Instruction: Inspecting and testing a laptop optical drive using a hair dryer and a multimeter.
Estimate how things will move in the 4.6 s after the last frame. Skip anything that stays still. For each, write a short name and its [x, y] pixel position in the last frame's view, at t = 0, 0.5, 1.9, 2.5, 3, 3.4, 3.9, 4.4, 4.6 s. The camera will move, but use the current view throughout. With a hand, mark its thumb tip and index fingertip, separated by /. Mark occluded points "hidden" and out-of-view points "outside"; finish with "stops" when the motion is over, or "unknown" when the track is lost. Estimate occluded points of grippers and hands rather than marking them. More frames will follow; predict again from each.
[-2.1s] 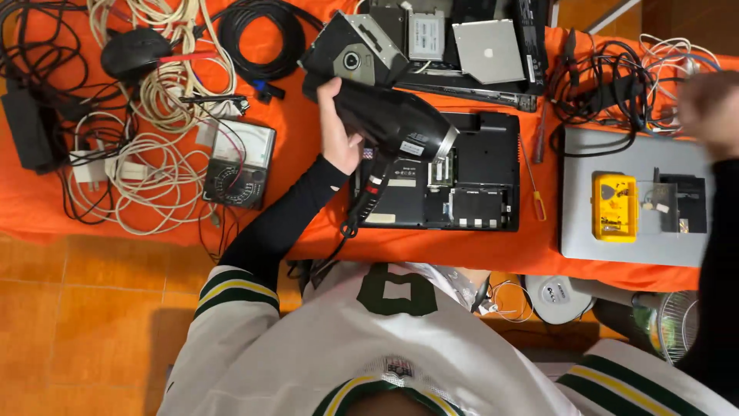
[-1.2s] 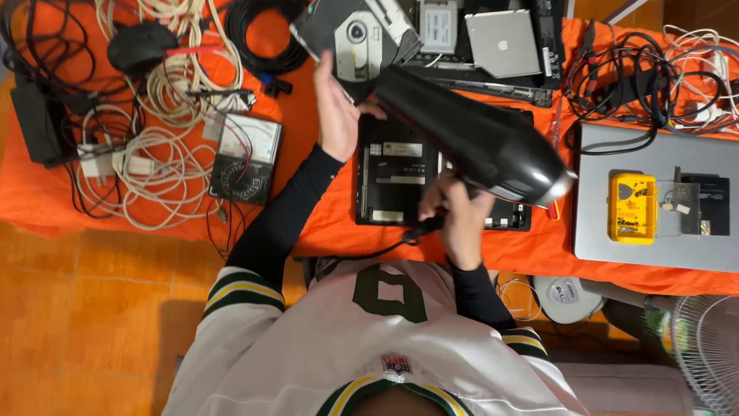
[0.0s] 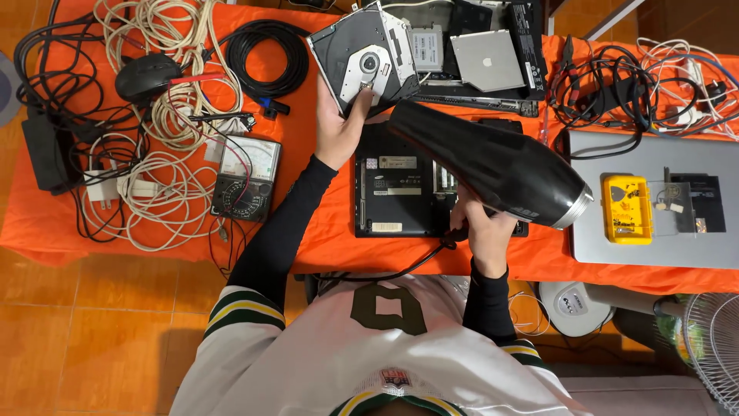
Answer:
black hair dryer: [494, 165] [496, 160] [513, 167] [499, 171] [508, 168] [523, 162] [505, 164] [521, 160] [523, 160]
laptop optical drive with exposed spindle: [364, 61] [369, 73] [410, 108] [406, 104] [408, 106] [413, 108] [404, 110] [409, 111] [411, 110]
left hand: [367, 93]/[347, 59] [375, 96]/[357, 65] [380, 118]/[389, 111] [382, 119]/[392, 113] [379, 116]/[389, 106] stops
right hand: [464, 191]/[465, 189] [467, 186]/[470, 183] [477, 191]/[484, 183] [461, 197]/[464, 192] [472, 194]/[477, 187] [484, 189]/[488, 189] [469, 194]/[471, 187] [482, 188]/[490, 177] [484, 188]/[493, 180]

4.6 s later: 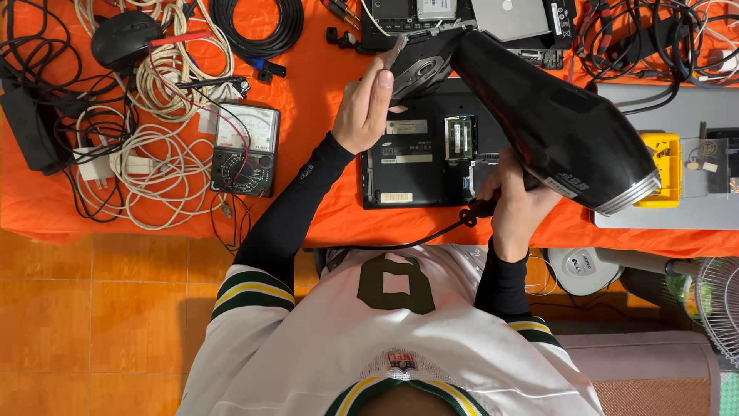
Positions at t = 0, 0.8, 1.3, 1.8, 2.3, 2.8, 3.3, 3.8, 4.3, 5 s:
black hair dryer: [552, 121] [513, 129] [483, 140] [521, 130] [511, 131] [533, 126] [532, 125] [571, 124] [557, 123] [504, 135]
laptop optical drive with exposed spindle: [423, 64] [415, 53] [396, 31] [389, 38] [399, 46] [423, 55] [423, 54] [439, 60] [415, 55] [387, 43]
left hand: [388, 76]/[396, 60] [373, 63]/[388, 38] [362, 78]/[351, 40] [358, 72]/[342, 34] [356, 64]/[356, 28] [377, 70]/[383, 33] [397, 79]/[408, 40] [400, 85]/[407, 48] [373, 83]/[381, 45] [345, 88]/[351, 61]
right hand: [505, 154]/[515, 145] [471, 164]/[479, 156] [457, 178]/[456, 174] [481, 162]/[488, 156] [473, 163]/[480, 157] [491, 159]/[495, 154] [489, 164]/[495, 155] [521, 157]/[522, 155] [512, 157]/[513, 160] [472, 167]/[475, 163]

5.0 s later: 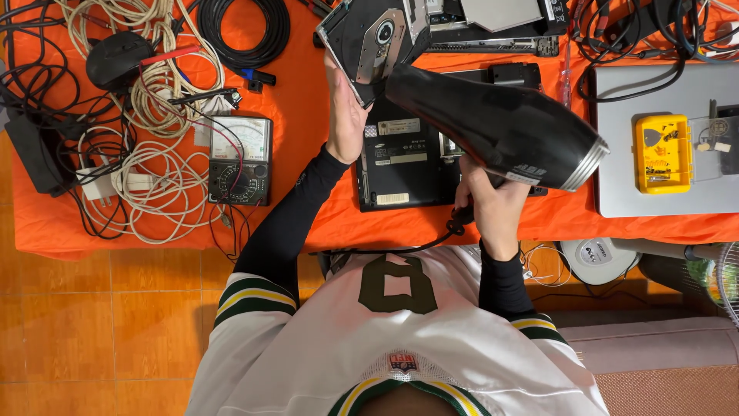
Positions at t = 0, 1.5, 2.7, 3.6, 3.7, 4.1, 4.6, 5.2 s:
black hair dryer: [497, 125] [554, 104] [479, 130] [503, 125] [505, 122] [533, 112] [548, 106] [527, 109]
laptop optical drive with exposed spindle: [375, 39] [412, 53] [360, 38] [390, 39] [390, 36] [407, 52] [414, 55] [379, 50]
left hand: [337, 88]/[341, 60] [367, 88]/[374, 49] [340, 91]/[330, 58] [363, 90]/[359, 54] [365, 87]/[364, 49] [381, 94]/[387, 54] [381, 96]/[390, 54] [346, 83]/[351, 51]
right hand: [466, 160]/[469, 155] [507, 141]/[514, 136] [450, 164]/[450, 164] [465, 161]/[465, 157] [467, 161]/[466, 160] [491, 150]/[488, 146] [503, 143]/[507, 136] [486, 145]/[490, 142]

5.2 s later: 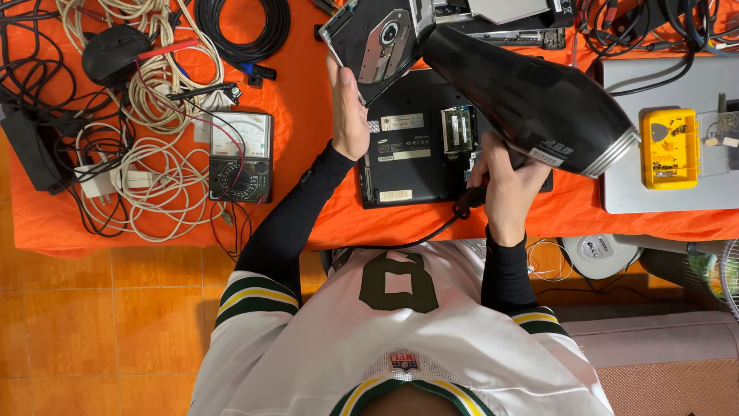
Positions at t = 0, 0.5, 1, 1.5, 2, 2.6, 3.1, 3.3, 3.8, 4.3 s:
black hair dryer: [531, 99] [508, 110] [515, 106] [519, 107] [555, 96] [561, 94] [529, 98] [525, 100] [487, 116] [500, 116]
laptop optical drive with exposed spindle: [378, 38] [368, 32] [388, 33] [402, 29] [415, 46] [413, 42] [382, 36] [372, 33] [362, 25] [385, 30]
left hand: [343, 73]/[349, 40] [341, 83]/[328, 48] [355, 74]/[349, 41] [374, 82]/[376, 40] [379, 83]/[382, 41] [372, 81]/[378, 37] [343, 74]/[346, 33] [337, 77]/[326, 37] [333, 78]/[324, 39] [353, 75]/[354, 33]
right hand: [489, 137]/[493, 134] [473, 146]/[477, 145] [475, 148]/[477, 144] [483, 149]/[478, 141] [506, 141]/[503, 140] [511, 132]/[514, 130] [491, 135]/[495, 130] [484, 138]/[489, 134] [455, 152]/[457, 150] [463, 155]/[466, 148]

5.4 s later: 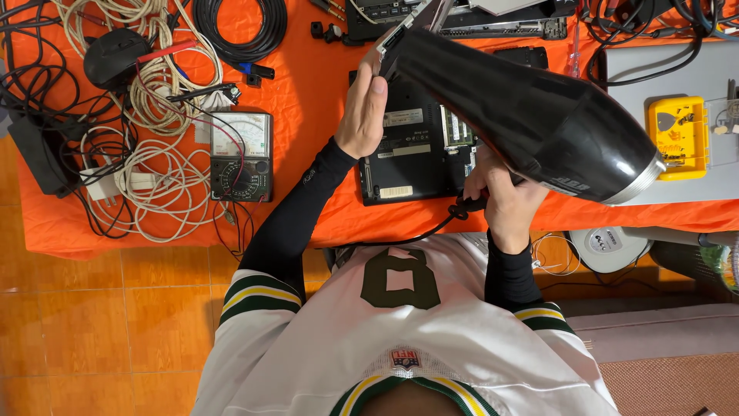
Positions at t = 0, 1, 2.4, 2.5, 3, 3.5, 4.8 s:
black hair dryer: [529, 112] [568, 94] [493, 114] [491, 114] [490, 116] [480, 116] outside
laptop optical drive with exposed spindle: [410, 29] [421, 42] [364, 32] [364, 30] [366, 29] [363, 24] [165, 25]
left hand: [379, 81]/[385, 38] [380, 92]/[390, 47] [333, 80]/[322, 45] [335, 82]/[320, 46] [335, 80]/[319, 45] [336, 78]/[325, 43] [202, 84]/[159, 69]
right hand: [487, 155]/[485, 147] [518, 134]/[516, 132] [462, 151]/[464, 149] [460, 152]/[463, 150] [458, 154]/[458, 150] [454, 155]/[454, 155] [279, 26]/[289, 38]

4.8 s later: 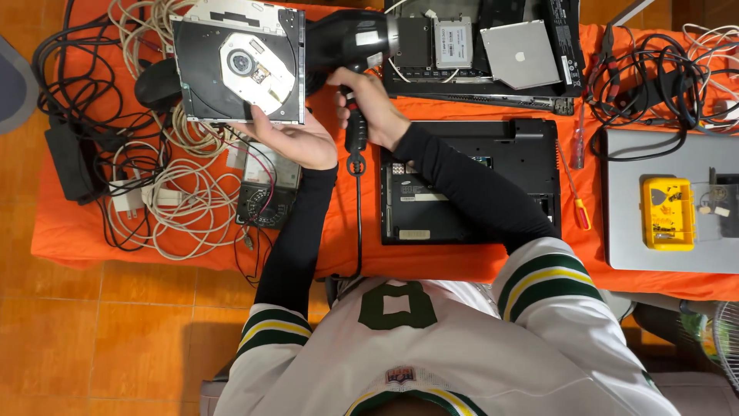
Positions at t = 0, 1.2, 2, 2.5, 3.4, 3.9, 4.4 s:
black hair dryer: [331, 46] [298, 76] stops
laptop optical drive with exposed spindle: [239, 65] [453, 105] [445, 108] [443, 112] stops
left hand: [260, 114]/[222, 99] [424, 125]/[420, 89] [439, 132]/[420, 93] [439, 138]/[428, 97] [436, 135]/[432, 104] stops
right hand: [332, 77]/[338, 87] [486, 119]/[473, 109] [475, 135]/[470, 113] [466, 145]/[460, 119] stops

